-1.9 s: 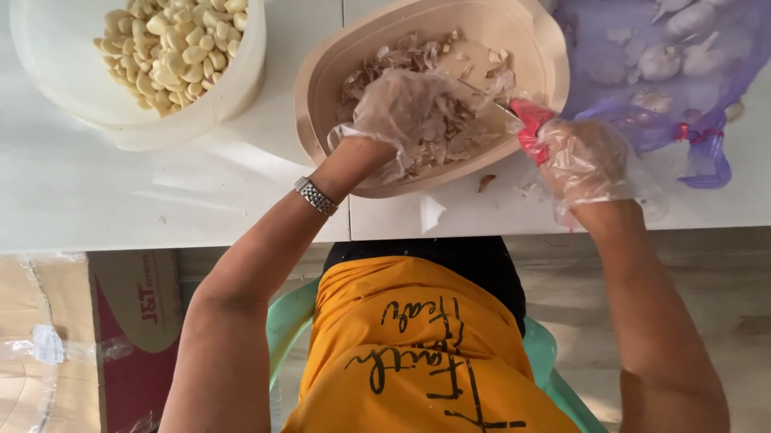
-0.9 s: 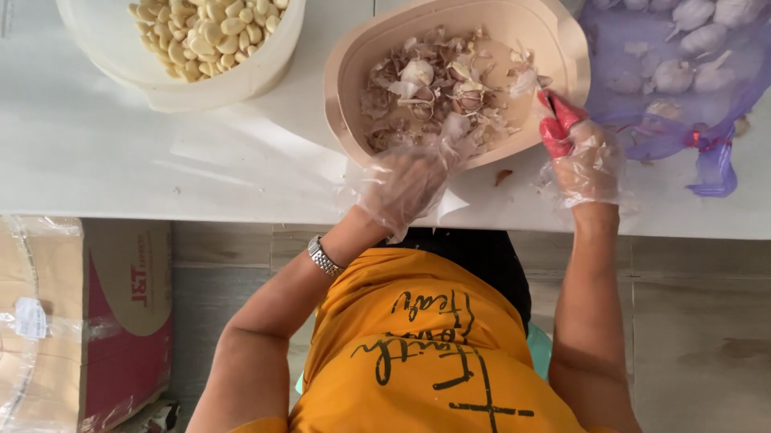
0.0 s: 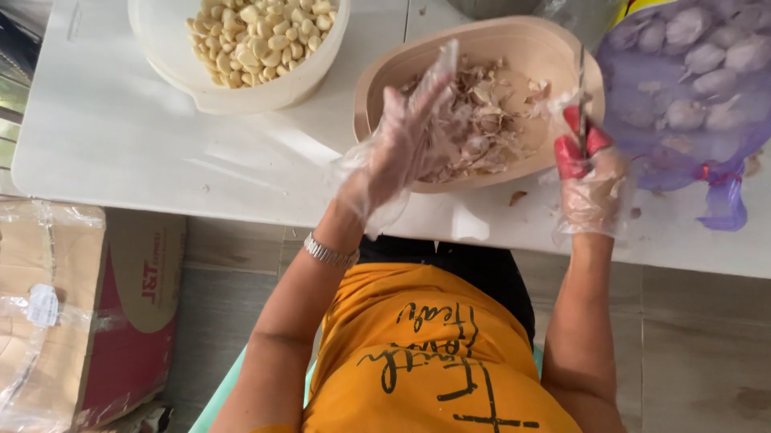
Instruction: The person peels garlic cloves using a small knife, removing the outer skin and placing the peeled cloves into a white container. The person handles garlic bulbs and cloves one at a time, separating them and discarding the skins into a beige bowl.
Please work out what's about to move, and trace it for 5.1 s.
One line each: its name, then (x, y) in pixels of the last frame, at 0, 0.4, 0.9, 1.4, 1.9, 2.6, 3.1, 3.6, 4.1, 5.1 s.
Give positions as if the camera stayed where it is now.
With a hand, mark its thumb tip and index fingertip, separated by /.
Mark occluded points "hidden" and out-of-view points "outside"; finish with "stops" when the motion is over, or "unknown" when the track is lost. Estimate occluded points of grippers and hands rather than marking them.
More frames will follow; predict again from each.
small knife: (582, 102) (475, 113) (503, 68) (496, 64) (550, 55) (533, 45) (498, 110) (463, 127) (451, 143) (488, 118)
left hand: (389, 81)/(450, 41) (412, 70)/(459, 61) (439, 98)/(470, 86) (431, 88)/(490, 93) (412, 86)/(484, 100) (402, 101)/(451, 56) (358, 61)/(401, 5) (350, 82)/(375, 0) (408, 38)/outside (473, 92)/(478, 96)
right hand: (572, 142)/(561, 114) (460, 124)/(471, 86) (514, 93)/(494, 94) (528, 89)/(502, 83) (530, 79)/(539, 46) (522, 68)/(520, 37) (490, 150)/(492, 109) (444, 170)/(440, 164) (459, 161)/(441, 155) (499, 145)/(511, 112)

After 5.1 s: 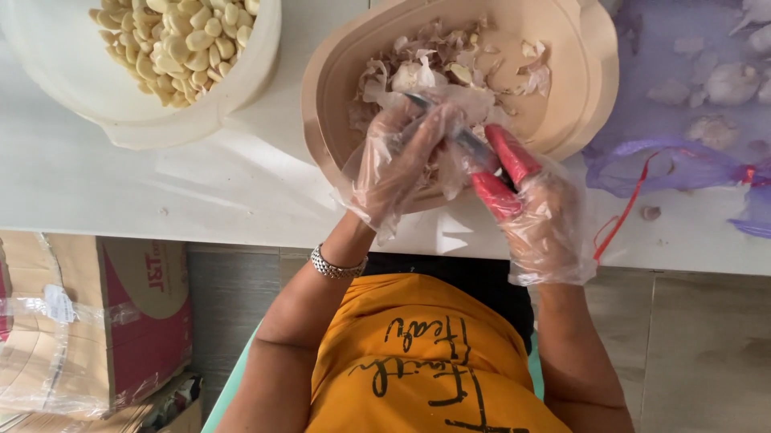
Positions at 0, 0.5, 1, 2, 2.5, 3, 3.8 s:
small knife: (464, 138) (508, 90) (507, 89) (492, 128) (492, 169) (488, 178) (490, 178)
left hand: (441, 113)/(449, 111) (362, 139)/(371, 103) (422, 113)/(422, 114) (411, 120)/(426, 75) (413, 120)/(419, 81) (419, 117)/(408, 85) (427, 128)/(421, 81)
right hand: (479, 173)/(493, 130) (519, 142)/(512, 126) (518, 138)/(512, 121) (505, 192)/(509, 174) (513, 218)/(494, 189) (517, 208)/(516, 205) (531, 223)/(525, 220)

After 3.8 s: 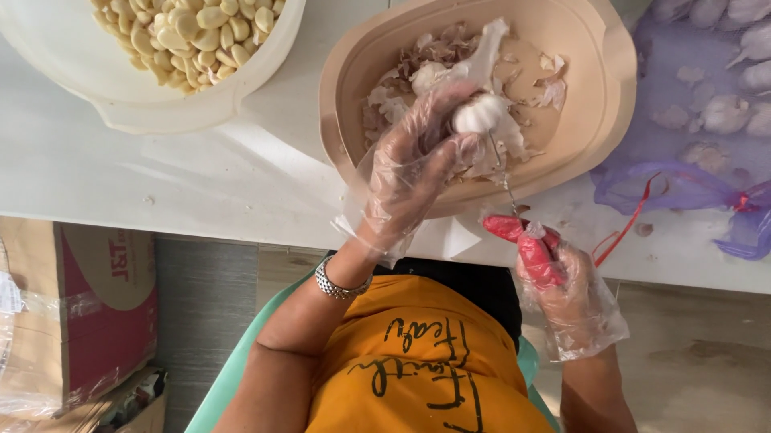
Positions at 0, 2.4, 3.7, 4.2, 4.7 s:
small knife: (507, 190) (513, 188) (516, 184) (509, 181) (520, 173)
white garlic bulb: (478, 115) (476, 121) (479, 130) (472, 136) (470, 134)
left hand: (470, 142)/(473, 94) (479, 145)/(477, 105) (446, 119)/(490, 117) (474, 126)/(483, 123) (433, 125)/(475, 129)
right hand: (546, 238)/(542, 234) (527, 240)/(531, 209) (547, 229)/(526, 208) (555, 230)/(529, 223) (567, 231)/(526, 209)

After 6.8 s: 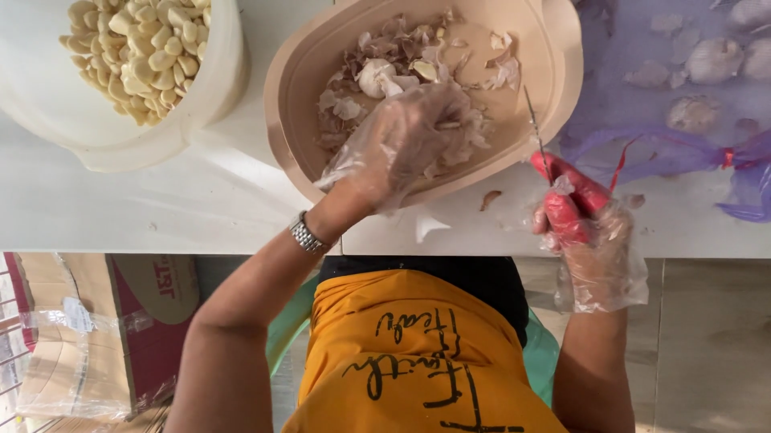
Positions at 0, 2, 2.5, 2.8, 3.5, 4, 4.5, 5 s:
small knife: (541, 147) (451, 126) (448, 126) (440, 129) (446, 126) (461, 120) (461, 127) (417, 158)
single garlic clove: hidden (403, 157) (416, 148) (395, 162) (388, 131) (398, 149) (403, 132) (386, 148)
left hand: (458, 112)/(465, 122) (389, 162)/(374, 158) (367, 168)/(389, 139) (347, 175)/(372, 145) (382, 140)/(394, 132) (393, 163)/(402, 138) (376, 141)/(390, 139) (366, 144)/(378, 146)
right hand: (572, 194)/(545, 159) (456, 191)/(431, 184) (448, 182)/(430, 192) (436, 189)/(427, 142) (442, 183)/(436, 165) (459, 185)/(450, 201) (483, 177)/(454, 198) (426, 176)/(426, 130)

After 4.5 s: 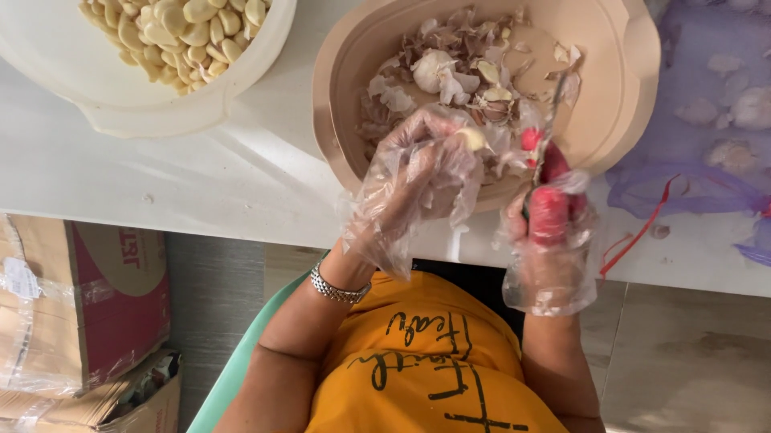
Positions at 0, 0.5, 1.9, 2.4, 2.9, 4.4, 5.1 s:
small knife: (545, 144) (498, 172) (545, 145) (525, 151) (542, 142) (481, 175) (494, 196)
single garlic clove: (471, 138) (488, 163) (496, 169) (481, 144) (477, 149) (481, 158) (487, 166)
left hand: (446, 145)/(448, 141) (473, 157)/(470, 156) (490, 188)/(495, 144) (478, 154)/(482, 131) (462, 163)/(483, 145) (411, 179)/(433, 164) (474, 180)/(482, 162)
right hand: (564, 202)/(521, 217) (505, 193)/(514, 144) (538, 191)/(524, 137) (541, 188)/(504, 157) (546, 184)/(513, 140) (495, 199)/(504, 167) (496, 221)/(514, 168)

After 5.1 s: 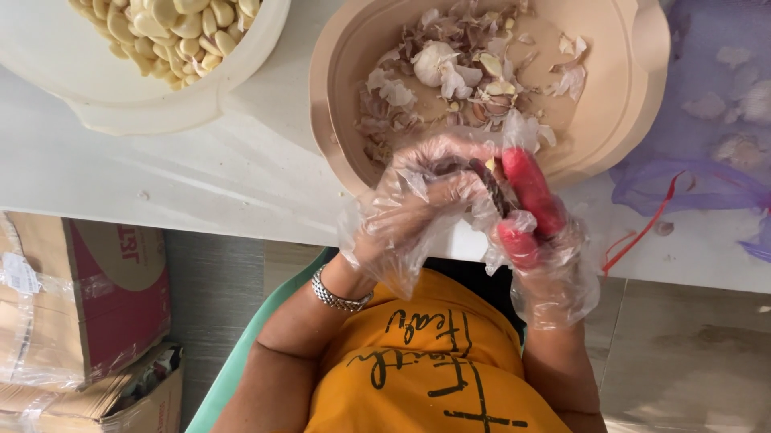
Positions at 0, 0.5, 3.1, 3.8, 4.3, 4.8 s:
small knife: (498, 195) (497, 198) (553, 138) (564, 127) (573, 131) (565, 118)
single garlic clove: (492, 165) (495, 177) (479, 155) hidden hidden hidden
left hand: (478, 180)/(486, 161) (483, 196)/(480, 178) (458, 174)/(481, 131) outside (423, 150)/(441, 148) (454, 159)/(459, 137)
right hand: (500, 221)/(519, 167) (547, 199)/(516, 171) (568, 178)/(535, 154) (550, 185)/(565, 119) (558, 215)/(562, 155) (548, 203)/(539, 205)

